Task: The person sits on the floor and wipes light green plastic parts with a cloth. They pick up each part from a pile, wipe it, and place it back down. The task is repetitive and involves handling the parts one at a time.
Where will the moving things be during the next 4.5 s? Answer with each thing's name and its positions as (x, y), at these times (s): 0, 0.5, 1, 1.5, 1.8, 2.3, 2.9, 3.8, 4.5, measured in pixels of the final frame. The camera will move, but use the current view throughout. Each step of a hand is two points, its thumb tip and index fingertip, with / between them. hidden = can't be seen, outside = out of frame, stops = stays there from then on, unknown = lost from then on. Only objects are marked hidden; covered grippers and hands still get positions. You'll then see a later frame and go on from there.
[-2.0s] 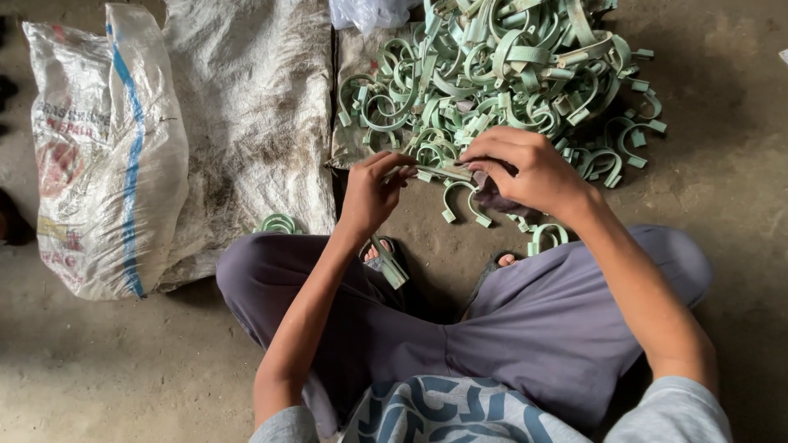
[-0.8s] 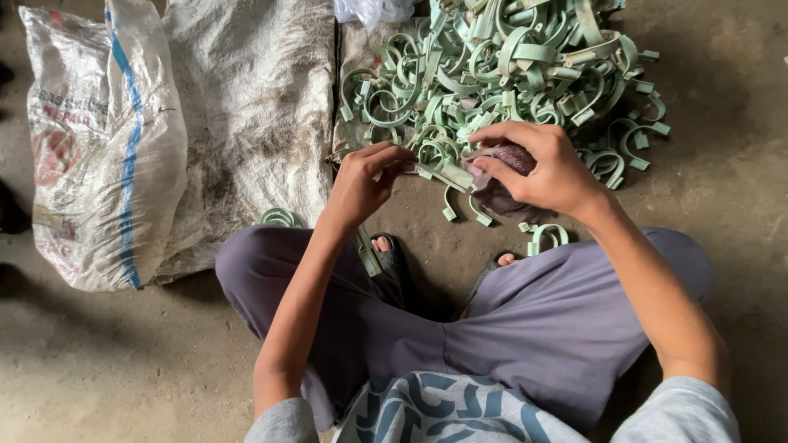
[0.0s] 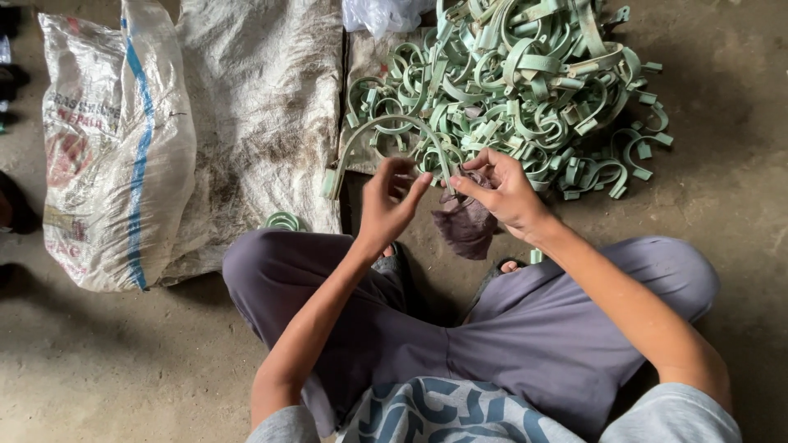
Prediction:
large light green U-shaped plastic clamp: (396, 119) (371, 138) (369, 135) (370, 136) (372, 137) (364, 134) (370, 134) (363, 129) (371, 131)
mauve wiping cloth: (468, 221) (454, 236) (464, 207) (470, 220) (462, 212) (453, 223) (456, 222) (456, 213) (464, 215)
left hand: (433, 177)/(415, 164) (410, 137)/(406, 134) (412, 140)/(406, 141) (414, 138)/(409, 136) (411, 139)/(407, 138) (399, 135)/(395, 134) (409, 137)/(404, 134) (396, 133)/(391, 125) (372, 137)/(372, 121)
right hand: (454, 183)/(465, 170) (435, 196)/(443, 175) (441, 186)/(434, 179) (440, 181)/(433, 177) (439, 185)/(433, 181) (437, 191)/(430, 186) (439, 178)/(433, 175) (435, 177)/(431, 174) (453, 172)/(453, 167)

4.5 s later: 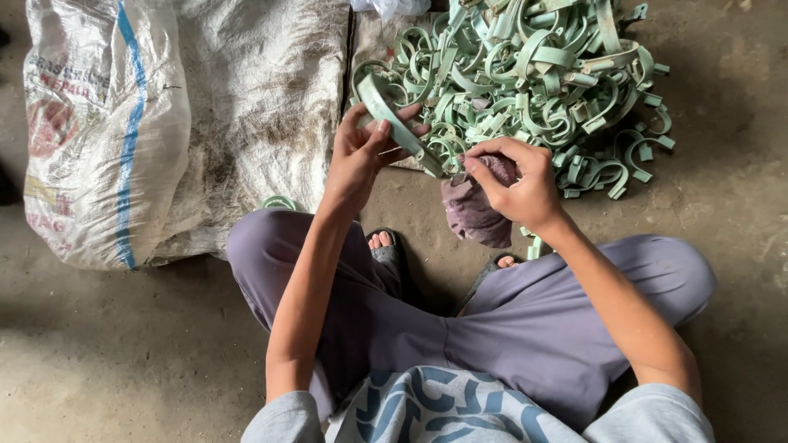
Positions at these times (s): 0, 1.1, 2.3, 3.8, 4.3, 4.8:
large light green U-shaped plastic clamp: (384, 113) (402, 101) (465, 155) (456, 160) (455, 163) (463, 164)
mauve wiping cloth: (475, 207) (454, 211) (508, 186) (505, 181) (508, 187) (510, 174)
left hand: (386, 120)/(386, 103) (401, 130)/(406, 118) (453, 187)/(455, 164) (450, 183)/(457, 184) (449, 185)/(456, 184) (459, 190)/(459, 182)
right hand: (467, 161)/(468, 156) (440, 181)/(437, 181) (479, 136)/(483, 148) (502, 128)/(502, 116) (530, 128)/(542, 100) (508, 127)/(504, 123)

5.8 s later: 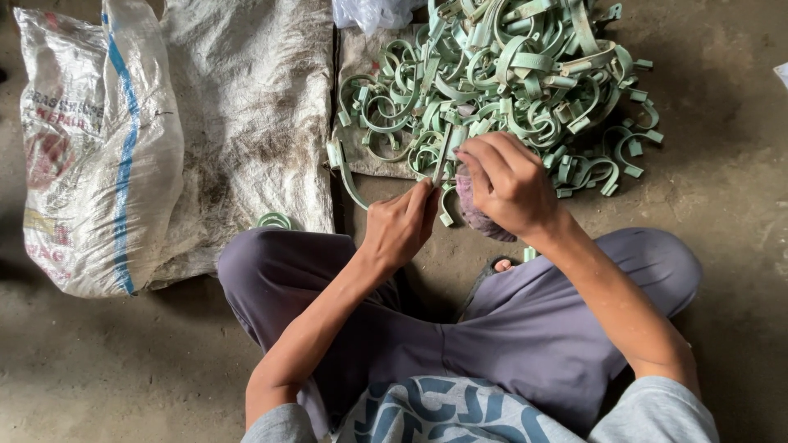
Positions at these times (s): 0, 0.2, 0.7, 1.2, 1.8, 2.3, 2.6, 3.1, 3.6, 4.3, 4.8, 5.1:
mauve wiping cloth: (475, 207) (477, 209) (493, 196) (477, 188) (465, 200) (477, 200) (477, 194) (475, 196) (465, 193) (467, 186) (477, 197) (468, 167)
left hand: (433, 193)/(432, 188) (434, 196)/(433, 190) (438, 194)/(446, 194) (437, 188)/(452, 197) (433, 184)/(446, 192) (437, 185)/(449, 195) (433, 181)/(448, 190) (438, 185)/(455, 167) (443, 190)/(461, 175) (434, 183)/(444, 190) (441, 184)/(454, 190) (427, 179)/(441, 178)
right hand: (460, 153)/(461, 151) (461, 145)/(462, 143) (492, 127)/(496, 129) (474, 129)/(477, 126) (455, 149)/(456, 144) (472, 130)/(474, 127) (475, 141)/(477, 137) (459, 145)/(459, 147) (454, 151)/(446, 150) (453, 147)/(448, 144) (453, 145)/(445, 143) (463, 149)/(455, 146)

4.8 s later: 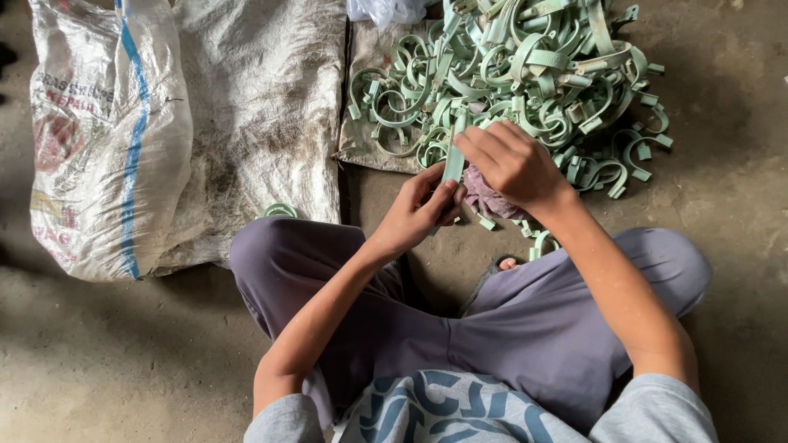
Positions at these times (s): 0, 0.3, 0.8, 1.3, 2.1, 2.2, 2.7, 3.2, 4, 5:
large light green U-shaped plastic clamp: (454, 165) (440, 158) (450, 167) (454, 165) (453, 160) (454, 158) (446, 162) (446, 165) (460, 145) (460, 115)
mauve wiping cloth: (486, 194) (478, 163) (487, 198) (507, 179) (485, 205) (487, 206) (491, 196) (470, 173) (510, 190) (495, 190)
left hand: (452, 180)/(465, 186) (438, 174)/(452, 173) (444, 182)/(464, 169) (446, 181)/(465, 164) (445, 172)/(459, 186) (444, 173)/(458, 186) (443, 183)/(442, 170) (433, 180)/(440, 171) (467, 208)/(476, 208) (460, 192)/(466, 180)
right hand: (465, 141)/(456, 139) (474, 146)/(467, 142) (473, 147)/(457, 140) (499, 118)/(499, 112) (483, 136)/(479, 135) (483, 135)/(480, 135) (501, 131)/(499, 130) (462, 145)/(461, 142) (498, 125)/(499, 124) (538, 105)/(530, 93)

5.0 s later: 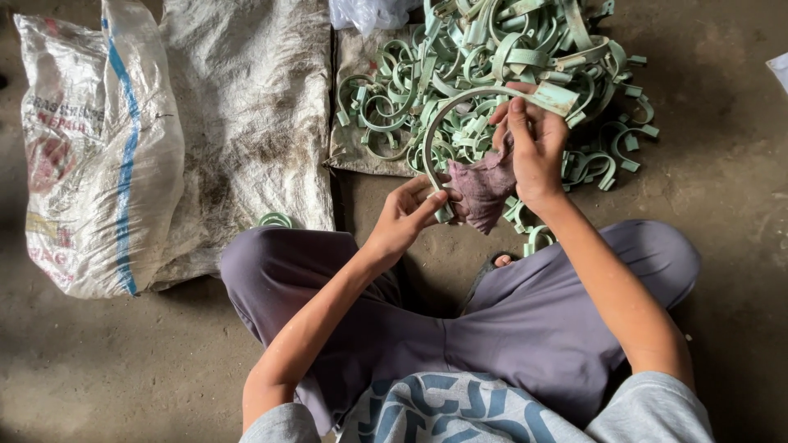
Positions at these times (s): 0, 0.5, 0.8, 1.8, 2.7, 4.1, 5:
large light green U-shaped plastic clamp: (442, 116) (461, 103) (479, 104) (471, 116) (450, 127) (461, 123) (404, 126)
mauve wiping cloth: (481, 188) (474, 213) (462, 207) (447, 193) (459, 183) (452, 206) (452, 218)
left hand: (446, 192)/(451, 179) (441, 187)/(440, 168) (441, 187)/(458, 177) (434, 185)/(448, 169) (438, 188)/(447, 165) (432, 194)/(421, 167) (402, 151)/(412, 152)
right hand: (517, 102)/(509, 91) (446, 165)/(443, 153) (438, 160)/(437, 154) (433, 153)/(430, 152) (443, 134)/(442, 133) (435, 165)/(434, 164) (419, 174)/(416, 171)

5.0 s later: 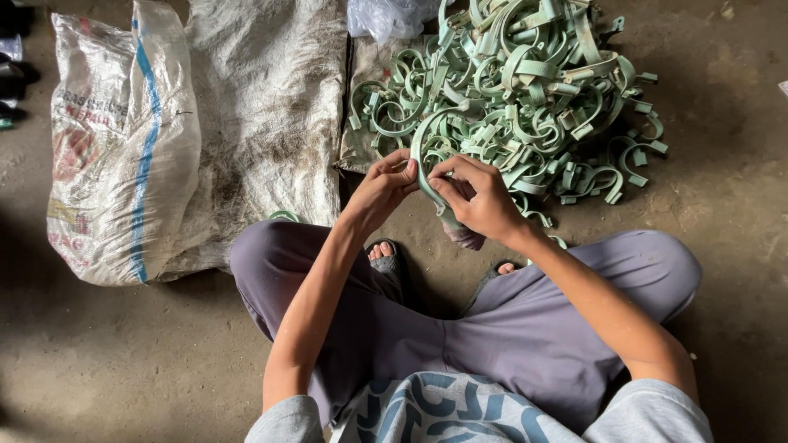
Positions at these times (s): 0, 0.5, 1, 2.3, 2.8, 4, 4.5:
large light green U-shaped plastic clamp: (420, 133) (424, 159) (433, 188) (440, 182) (439, 178) (440, 163) (442, 164)
mauve wiping cloth: (463, 224) (457, 182) (461, 188) (469, 210) (474, 204) (465, 195) (467, 203)
left hand: (416, 157)/(426, 158) (419, 172)/(430, 169) (428, 186)/(432, 187) (443, 198)/(446, 196) (440, 195)/(446, 196) (426, 184)/(441, 188) (424, 185)/(435, 193)
right hand: (433, 179)/(430, 176) (435, 160)/(435, 159) (431, 176)/(428, 175) (446, 162)/(444, 159) (456, 147)/(456, 151) (444, 165)/(449, 159) (463, 151)/(463, 155)

